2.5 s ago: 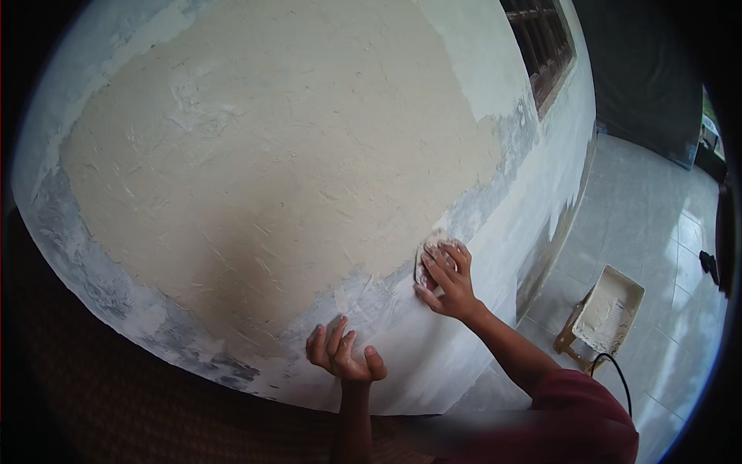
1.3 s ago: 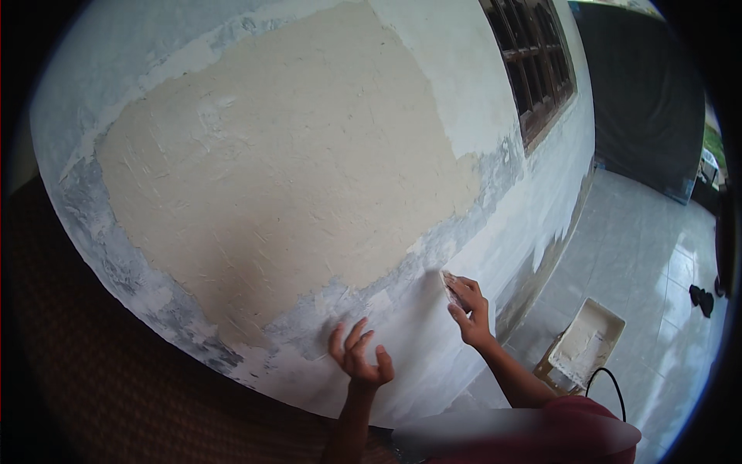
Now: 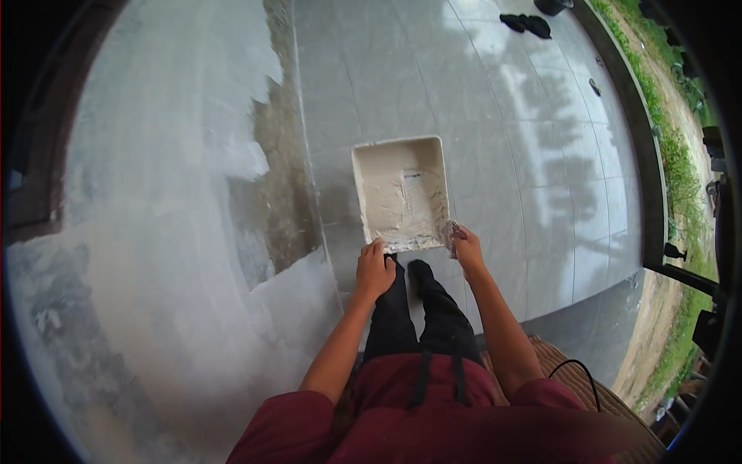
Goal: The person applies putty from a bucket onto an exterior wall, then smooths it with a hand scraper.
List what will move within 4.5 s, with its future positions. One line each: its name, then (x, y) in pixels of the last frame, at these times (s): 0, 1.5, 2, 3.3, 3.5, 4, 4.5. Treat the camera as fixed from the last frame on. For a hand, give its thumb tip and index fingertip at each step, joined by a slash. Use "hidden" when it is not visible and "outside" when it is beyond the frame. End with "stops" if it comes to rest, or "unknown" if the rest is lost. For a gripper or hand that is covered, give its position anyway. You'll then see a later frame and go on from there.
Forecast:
red putty-covered hand scraper: (450, 237) (419, 240) (441, 227) (210, 451) outside outside outside
left hand: (388, 260)/(384, 244) (373, 230)/(371, 210) (355, 236)/(339, 209) outside outside outside outside
right hand: (449, 239)/(445, 230) (421, 248)/(422, 234) (449, 224)/(435, 212) (184, 435)/(190, 448) outside outside outside

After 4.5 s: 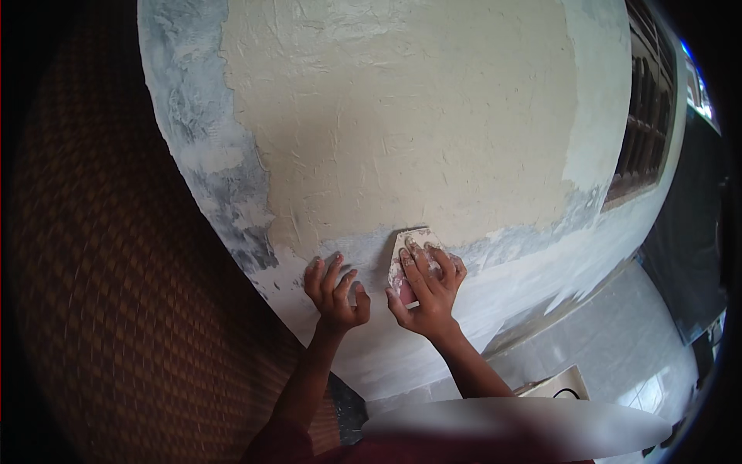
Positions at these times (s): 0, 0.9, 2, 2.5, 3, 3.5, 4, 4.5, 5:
red putty-covered hand scraper: (413, 262) (416, 256) (414, 261) (414, 265) (416, 278) (413, 279) (414, 283) (423, 282) (424, 261)
left hand: (357, 286)/(350, 273) (358, 295)/(353, 285) stops
right hand: (394, 288)/(403, 256) (393, 282)/(404, 254) (385, 285)/(403, 260) (386, 281)/(400, 259) (390, 291)/(404, 270) (387, 291)/(400, 273) (388, 302)/(398, 283) (395, 301)/(407, 282) (392, 280)/(413, 259)

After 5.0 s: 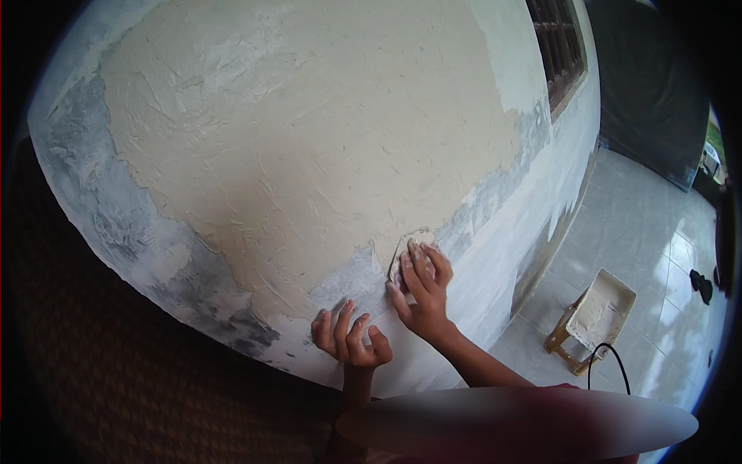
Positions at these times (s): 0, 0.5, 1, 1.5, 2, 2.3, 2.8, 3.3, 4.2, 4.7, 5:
red putty-covered hand scraper: (412, 258) (410, 273) (414, 283) (421, 282) (420, 261) (410, 287) (439, 302) (560, 277) (604, 330) (609, 323) (608, 322)
right hand: (393, 291)/(401, 262) (390, 302)/(400, 272) (401, 310)/(399, 291) (408, 313)/(407, 289) (405, 294)/(410, 265) (392, 318)/(397, 290) (428, 329)/(433, 299) (545, 301)/(556, 274) (598, 335)/(601, 321) (606, 325)/(610, 322) (605, 323)/(610, 321)

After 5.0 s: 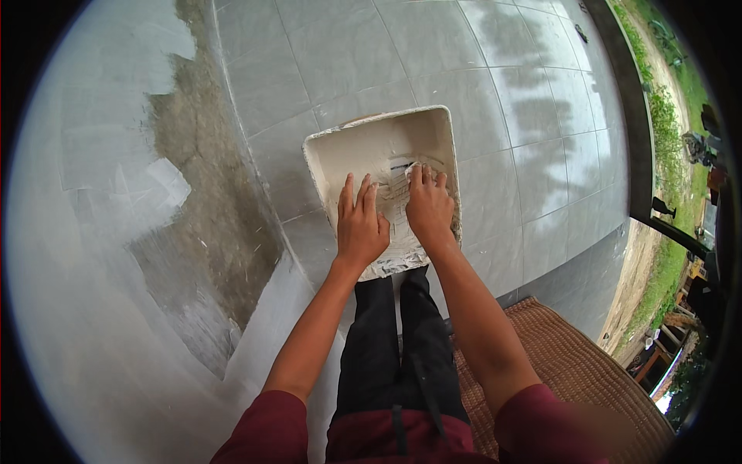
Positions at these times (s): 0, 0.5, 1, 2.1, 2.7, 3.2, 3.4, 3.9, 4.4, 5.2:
red putty-covered hand scraper: (417, 175) (414, 212) (426, 245) outside outside outside outside outside outside outside
left hand: (378, 215)/(373, 186) (380, 226)/(372, 196) (373, 247)/(361, 216) outside outside outside stops
right hand: (414, 183)/(420, 170) (405, 223)/(411, 202) (422, 253)/(418, 236) outside outside outside outside outside outside outside

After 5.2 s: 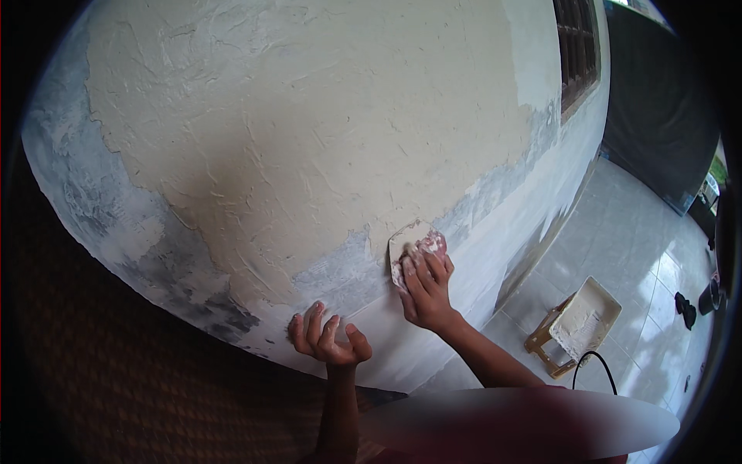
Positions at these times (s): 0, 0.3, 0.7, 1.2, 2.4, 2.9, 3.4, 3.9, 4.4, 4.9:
red putty-covered hand scraper: (415, 252) (430, 254) (422, 271) (420, 274) (423, 244) (424, 233) (421, 233) (402, 240) (432, 222) (444, 212)
right hand: (403, 292)/(405, 269) (411, 292)/(415, 270) (408, 301)/(411, 279) (407, 306)/(405, 291) (412, 284)/(414, 259) (415, 278)/(416, 255) (414, 283)/(418, 258) (397, 290)/(398, 268) (419, 271)/(423, 245) (436, 260)/(440, 233)

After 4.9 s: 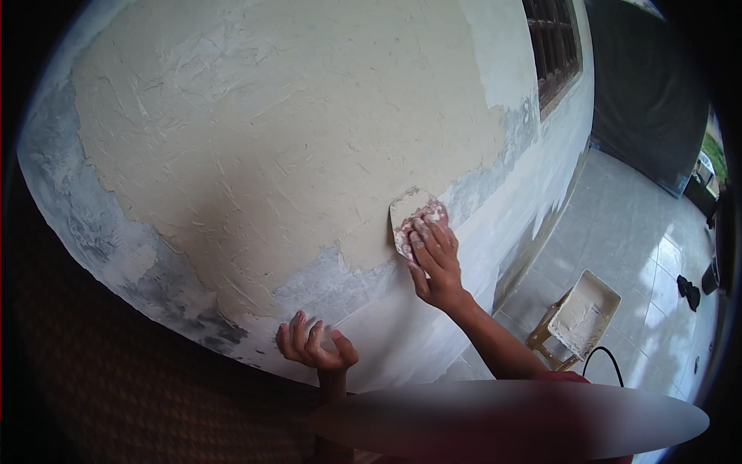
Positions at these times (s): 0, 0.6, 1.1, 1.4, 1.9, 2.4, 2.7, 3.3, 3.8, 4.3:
red putty-covered hand scraper: (417, 220) (410, 256) (431, 244) (478, 280) (570, 283) (601, 328) (581, 353) (592, 332) stops
left hand: (333, 331)/(317, 324) (333, 330)/(316, 324) (339, 335)/(317, 327) (411, 337)/(400, 323) (556, 290)/(554, 302) (585, 329)/(583, 336) (560, 345)/(558, 341) (557, 323)/(562, 310) stops
right hand: (414, 268)/(414, 242) (407, 292)/(405, 272) (427, 279)/(426, 256) (471, 309)/(474, 289) (556, 313)/(564, 294) (586, 335)/(597, 320) (572, 354)/(581, 350) (591, 327)/(592, 335) stops

